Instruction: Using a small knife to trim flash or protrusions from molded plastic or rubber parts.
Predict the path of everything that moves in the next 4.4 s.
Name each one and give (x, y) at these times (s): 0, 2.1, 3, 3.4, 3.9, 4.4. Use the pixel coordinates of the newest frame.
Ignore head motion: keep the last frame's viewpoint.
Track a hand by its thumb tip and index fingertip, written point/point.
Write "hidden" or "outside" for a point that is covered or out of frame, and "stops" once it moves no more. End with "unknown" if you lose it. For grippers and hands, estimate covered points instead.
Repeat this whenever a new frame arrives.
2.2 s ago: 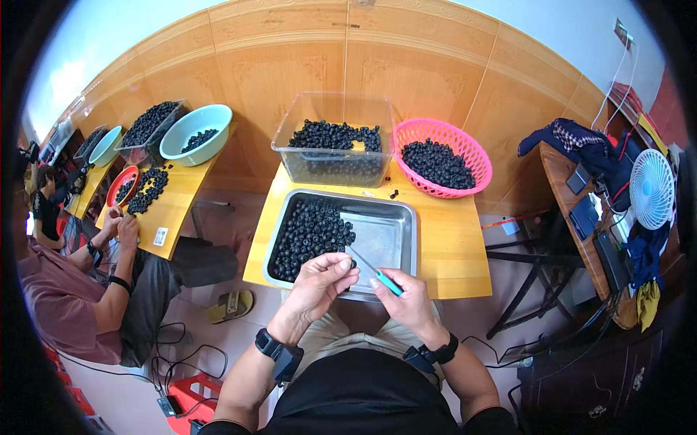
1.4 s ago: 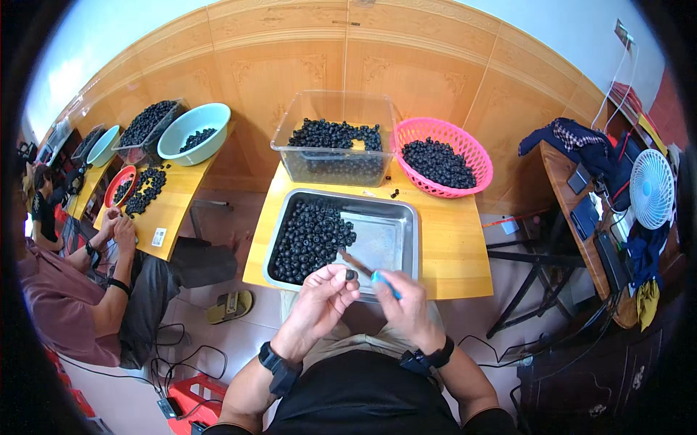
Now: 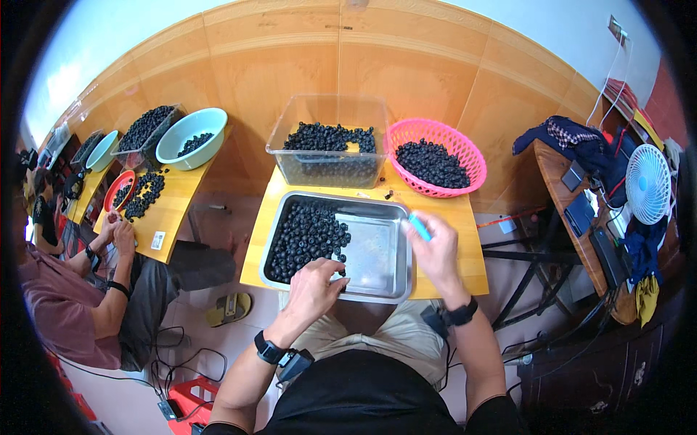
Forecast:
small knife with turquoise handle: (412, 219) (371, 274) (364, 282) (363, 284) (363, 285) (371, 282)
small black molded part: hidden (352, 268) (350, 271) (348, 273) (349, 278) (349, 283)
right hand: (404, 226)/(411, 218) (366, 282)/(366, 276) (365, 292)/(369, 278) (365, 291)/(369, 277) (365, 294)/(369, 276) (369, 295)/(373, 275)

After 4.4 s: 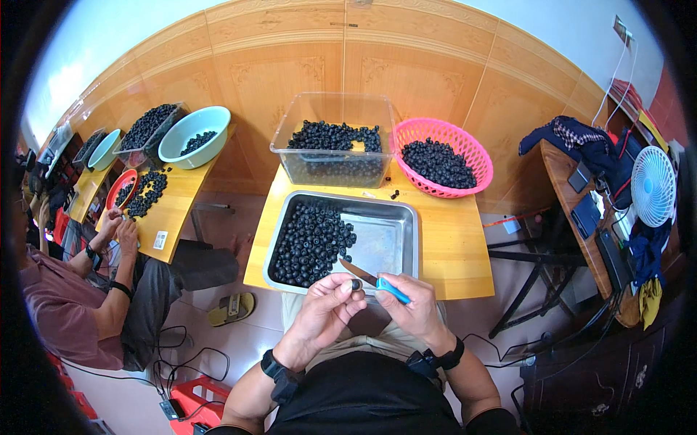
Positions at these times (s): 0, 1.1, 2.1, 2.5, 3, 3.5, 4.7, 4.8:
small knife with turquoise handle: (378, 283) (454, 162) (427, 252) (419, 261) (393, 268) (375, 279) (369, 289) (368, 290)
small black molded part: hidden hidden hidden (368, 260) (359, 263) (357, 266) (350, 277) (350, 279)
left hand: (345, 285)/(352, 277) (349, 272)/(350, 264) (352, 264)/(351, 259) (364, 264)/(364, 261) (353, 263)/(358, 258) (347, 268)/(353, 262) (339, 280)/(346, 274) (339, 281)/(345, 275)
right hand: (376, 296)/(380, 276) (448, 167)/(458, 160) (419, 257)/(420, 253) (412, 265)/(411, 264) (386, 275)/(386, 270) (376, 289)/(378, 275) (370, 300)/(371, 279) (370, 301)/(371, 280)

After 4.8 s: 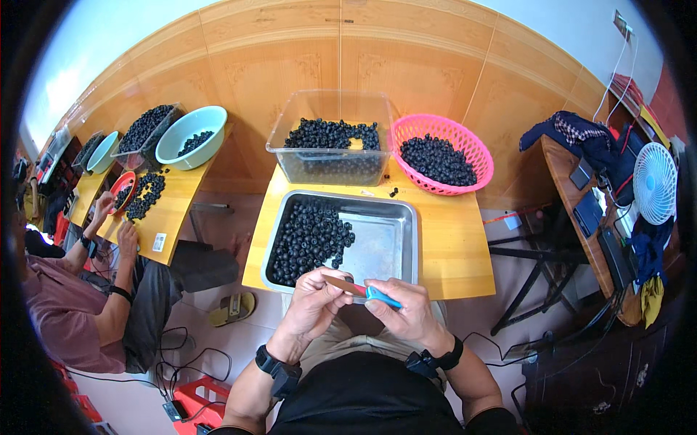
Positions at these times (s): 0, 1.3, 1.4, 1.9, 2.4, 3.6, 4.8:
small knife with turquoise handle: (367, 291) (424, 196) (421, 213) (418, 251) (387, 262) (372, 277) (369, 282)
small black molded part: hidden hidden hidden hidden (373, 264) (362, 272) (354, 283)
left hand: (337, 282)/(344, 276) (352, 249)/(351, 240) (355, 246)/(356, 237) (354, 249)/(357, 243) (366, 257)/(372, 261) (353, 272)/(358, 271) (345, 281)/(351, 276)
right hand: (369, 302)/(370, 281) (419, 202)/(425, 194) (416, 220)/(421, 210) (411, 258)/(414, 248) (378, 274)/(382, 257) (373, 289)/(372, 274) (368, 294)/(371, 274)

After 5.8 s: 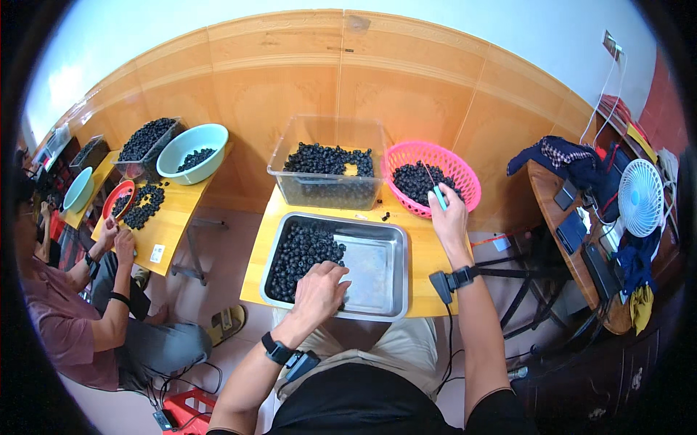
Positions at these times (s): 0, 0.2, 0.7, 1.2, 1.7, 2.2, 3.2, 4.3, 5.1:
small knife with turquoise handle: (437, 189) (427, 218) (416, 269) (411, 285) (408, 290) (392, 270) (386, 276) (384, 288) (379, 296)
small black molded part: hidden hidden (356, 269) (361, 276) (367, 276) (366, 278) (364, 283) (356, 282) (360, 286)
left hand: (346, 285)/(345, 274) (341, 279)/(341, 269) (344, 274)/(342, 265) (352, 279)/(358, 274) (365, 282)/(362, 275) (377, 297)/(375, 288) (358, 285)/(364, 280) (347, 283)/(355, 281) (352, 289)/(359, 284)
right hand: (430, 194)/(441, 184) (421, 222)/(429, 214) (409, 274)/(413, 264) (405, 290)/(408, 284) (400, 294)/(401, 289) (380, 281)/(377, 280) (379, 285)/(374, 280) (383, 297)/(384, 282) (378, 306)/(380, 287)

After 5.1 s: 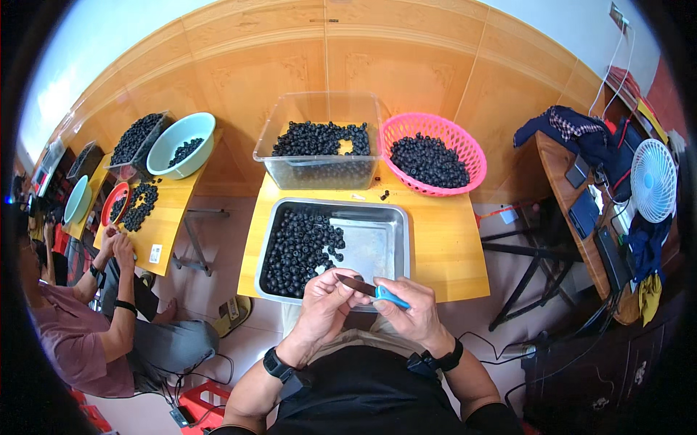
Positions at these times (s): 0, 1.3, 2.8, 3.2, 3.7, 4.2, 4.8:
small knife with turquoise handle: (377, 290) (406, 238) (392, 274) (380, 283) (374, 291) (392, 273) (361, 300)
small black molded part: hidden hidden (350, 262) (351, 271) (350, 274) (347, 293) hidden
left hand: (348, 283)/(355, 277) (356, 293)/(358, 285) (347, 266)/(349, 259) (342, 270)/(349, 263) (340, 276)/(347, 272) (337, 289)/(343, 285) (350, 299)/(357, 290)
right hand: (376, 302)/(379, 280) (398, 245)/(407, 223) (388, 285)/(391, 273) (376, 295)/(381, 277) (373, 301)/(378, 280) (386, 287)/(391, 271) (358, 309)/(358, 286)

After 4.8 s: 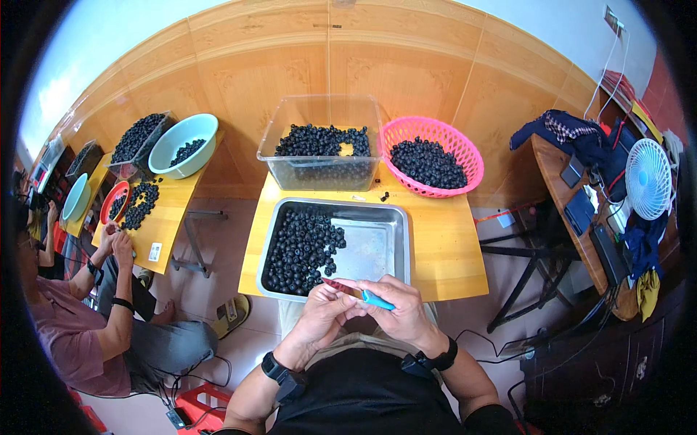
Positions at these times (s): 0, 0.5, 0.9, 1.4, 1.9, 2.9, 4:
small knife with turquoise handle: (364, 295) (434, 181) (441, 192) (448, 249) (432, 270) (372, 275) (370, 288)
left hand: (352, 294)/(359, 286) (342, 287)/(338, 275) (338, 279)/(338, 273) (340, 272)/(340, 263) (335, 264)/(332, 261) (354, 275)/(365, 272) (345, 278)/(353, 276)
right hand: (360, 304)/(360, 281) (428, 190)/(438, 177) (436, 197)/(442, 189) (440, 253)/(442, 251) (425, 275)/(427, 272) (363, 284)/(364, 273) (371, 300)/(372, 280)

